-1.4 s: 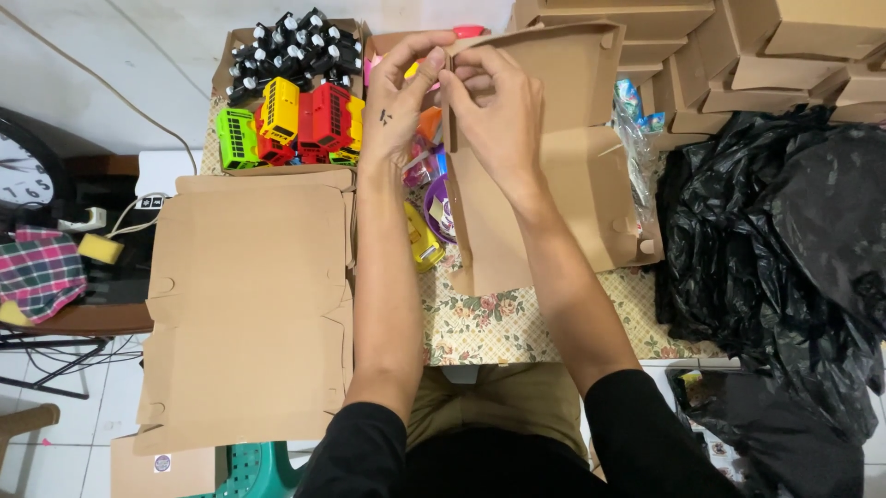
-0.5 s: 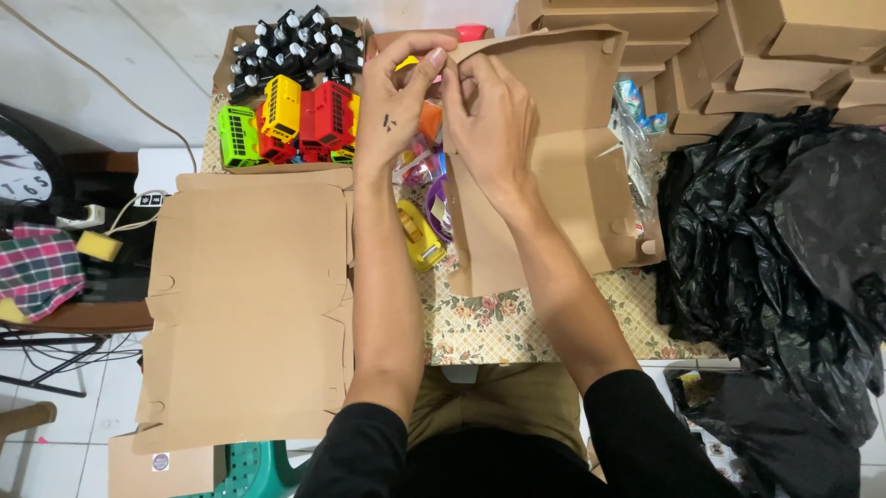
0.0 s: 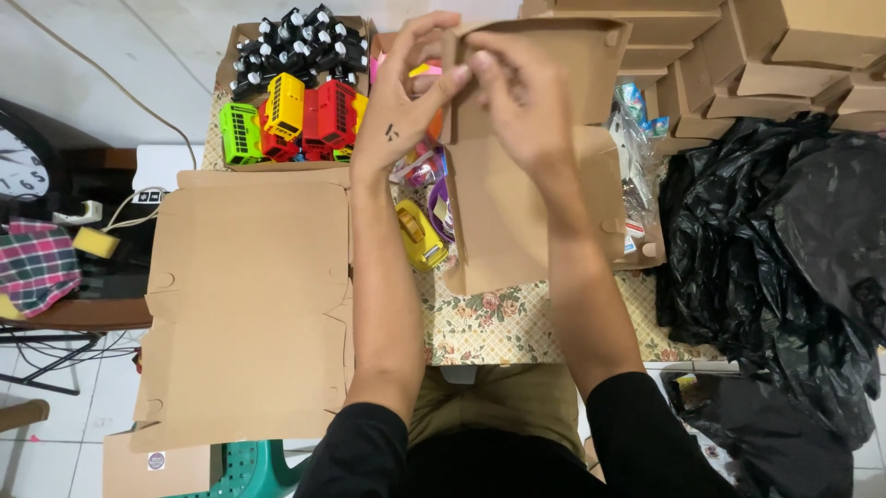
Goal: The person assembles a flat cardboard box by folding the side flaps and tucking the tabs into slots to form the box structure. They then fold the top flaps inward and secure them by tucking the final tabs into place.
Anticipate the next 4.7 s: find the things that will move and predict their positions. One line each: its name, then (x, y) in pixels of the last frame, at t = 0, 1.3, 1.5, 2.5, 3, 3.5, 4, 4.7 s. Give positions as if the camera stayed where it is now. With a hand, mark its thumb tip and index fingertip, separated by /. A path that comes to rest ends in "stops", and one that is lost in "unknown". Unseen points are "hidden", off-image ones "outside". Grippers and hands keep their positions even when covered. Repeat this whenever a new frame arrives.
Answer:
brown cardboard folding box: (534, 149) (560, 66) (548, 73) (455, 138) (441, 134) (433, 131) (445, 116) (439, 119)
left hand: (467, 80)/(451, 16) (424, 68)/outside (392, 31)/outside (425, 37)/(444, 16) (444, 34)/(450, 5) (536, 55)/(485, 28) (501, 49)/outside (505, 47)/(494, 17)
right hand: (479, 63)/(474, 40) (746, 5)/outside (692, 41)/outside (529, 99)/(553, 34) (543, 73)/(539, 39) (542, 69)/(542, 46) (555, 52)/(554, 25) (551, 59)/(549, 30)

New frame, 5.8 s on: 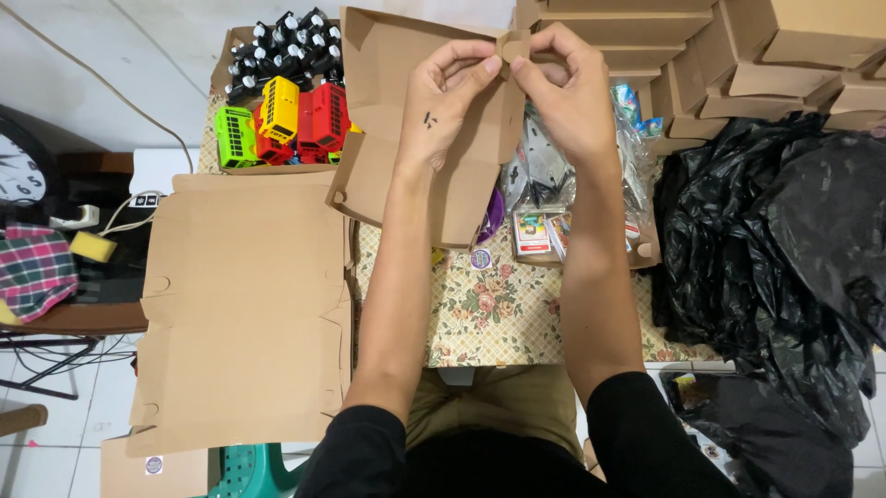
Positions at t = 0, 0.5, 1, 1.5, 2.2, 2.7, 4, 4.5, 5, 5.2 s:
left hand: (495, 69)/(495, 54) (493, 71)/(496, 55) (502, 75)/(500, 63) (496, 74)/(494, 59) (496, 72)/(495, 55) (490, 66)/(492, 55) (506, 75)/(509, 70) (516, 89)/(513, 72) (519, 83)/(506, 77) (518, 86)/(510, 81)
right hand: (516, 67)/(520, 58) (517, 66)/(518, 59) (519, 68)/(523, 68) (510, 73)/(514, 72) (519, 77)/(522, 62) (518, 79)/(518, 63) (517, 74)/(517, 48) (535, 68)/(521, 49) (514, 72)/(509, 53) (513, 73)/(504, 61)

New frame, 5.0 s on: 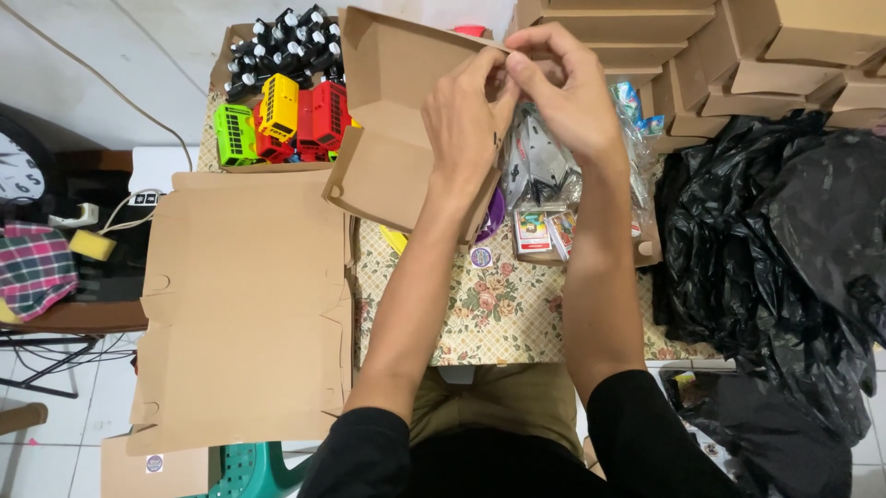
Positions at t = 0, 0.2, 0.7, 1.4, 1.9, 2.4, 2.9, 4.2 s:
brown cardboard folding box: (418, 125) (419, 125) (492, 131) (527, 151) (530, 156) (543, 153) (554, 152) (555, 151)
left hand: (520, 76)/(507, 69) (519, 79)/(511, 73) (367, 27)/(366, 11) (441, 94)/(451, 49) (462, 94)/(459, 57) (490, 105)/(481, 54) (493, 73)/(484, 42) (484, 63)/(481, 36)
right hand: (515, 65)/(510, 45) (514, 65)/(505, 52) (611, 22)/(582, 23) (637, 29)/(610, 30) (550, 37)/(542, 11) (486, 62)/(488, 55) (507, 49)/(505, 43) (508, 59)/(522, 35)

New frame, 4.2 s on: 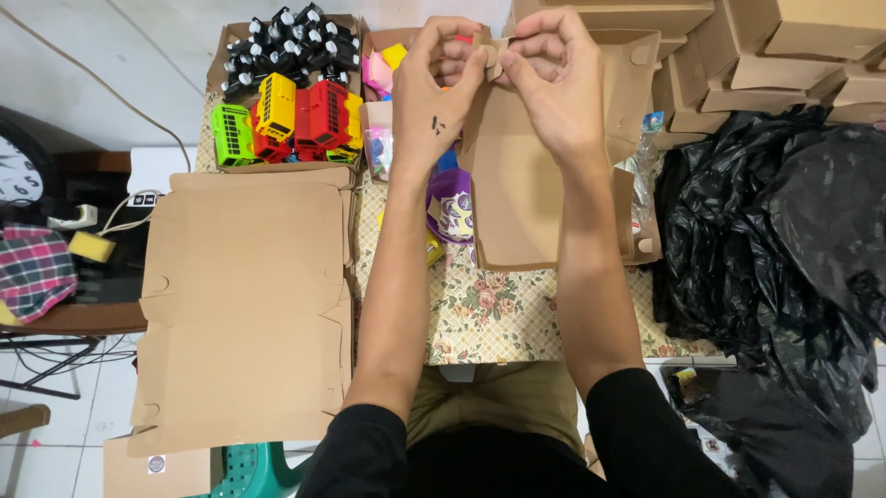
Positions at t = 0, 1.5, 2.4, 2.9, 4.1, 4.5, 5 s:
brown cardboard folding box: (554, 149) (549, 142) (549, 140) (550, 136) (543, 135) (541, 135) (527, 140)
left hand: (483, 61)/(479, 33) (484, 56)/(476, 40) (481, 55)/(476, 42) (482, 58)/(480, 37) (475, 65)/(486, 41) (458, 57)/(464, 25) (439, 43)/(451, 34)
right hand: (506, 57)/(521, 32) (496, 64)/(510, 23) (493, 64)/(505, 26) (496, 56)/(537, 17) (493, 51)/(499, 26) (465, 69)/(482, 37) (437, 68)/(443, 65)

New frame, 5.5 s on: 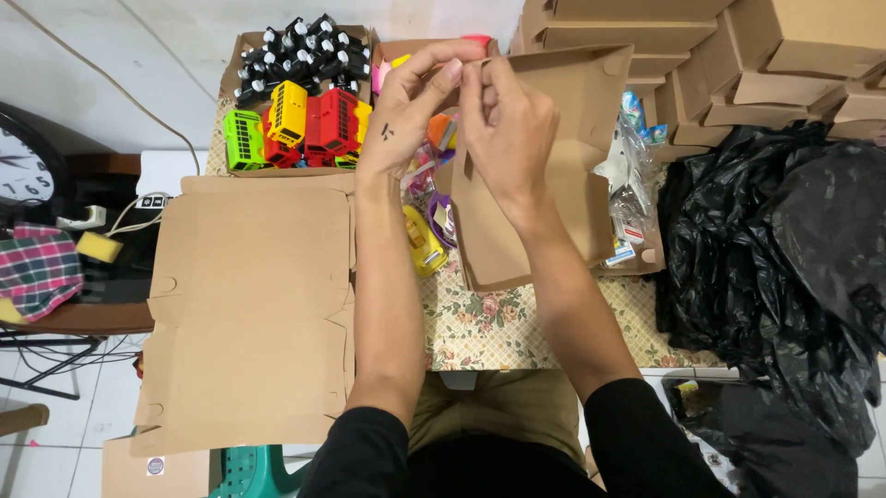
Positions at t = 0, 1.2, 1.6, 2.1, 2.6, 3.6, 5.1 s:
brown cardboard folding box: (533, 163) (499, 128) (532, 157) (573, 95) (494, 121) (488, 131) (427, 75)
left hand: (459, 70)/(476, 52) (447, 83)/outside (535, 145)/(517, 22) (435, 183)/(443, 54) (350, 42)/(362, 13) (336, 24)/outside (466, 64)/(495, 19)
right hand: (469, 72)/(470, 85) (590, 34)/outside (569, 63)/(572, 6) outside/(703, 41) (629, 81)/(614, 26) (604, 68)/(576, 31) (553, 37)/(515, 13)

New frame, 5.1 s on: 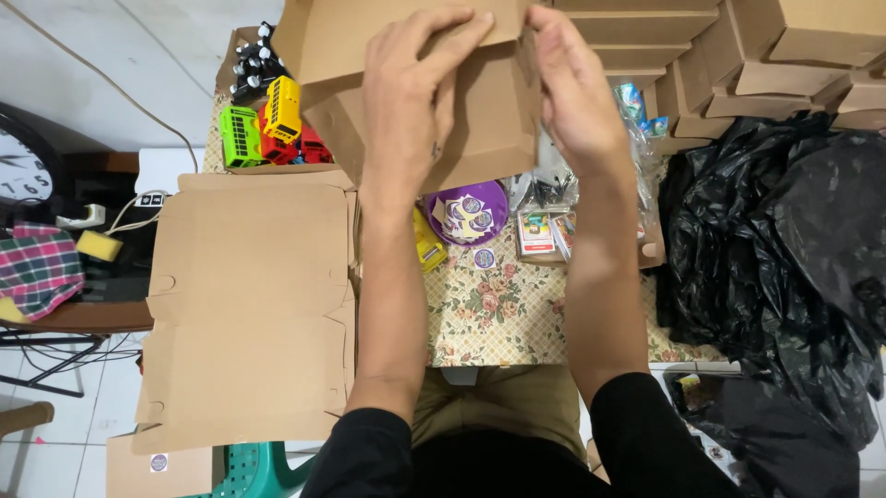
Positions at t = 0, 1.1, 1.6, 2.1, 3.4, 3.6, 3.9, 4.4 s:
brown cardboard folding box: (422, 72) (445, 64) (454, 66) (461, 73) (439, 74) (436, 74) (409, 94) (411, 114)
left hand: (461, 60)/(490, 15) (337, 32)/outside (346, 30)/(329, 8) (353, 47)/(360, 25) (343, 49)/(306, 15) (325, 21)/outside (474, 91)/(472, 35) (486, 80)/(463, 64)
right hand: (549, 33)/(511, 9) (565, 21)/(542, 1) (576, 18)/outside (569, 26)/(552, 18) (534, 42)/(543, 2) (517, 53)/(511, 19) (494, 72)/(487, 66) (499, 73)/(497, 72)

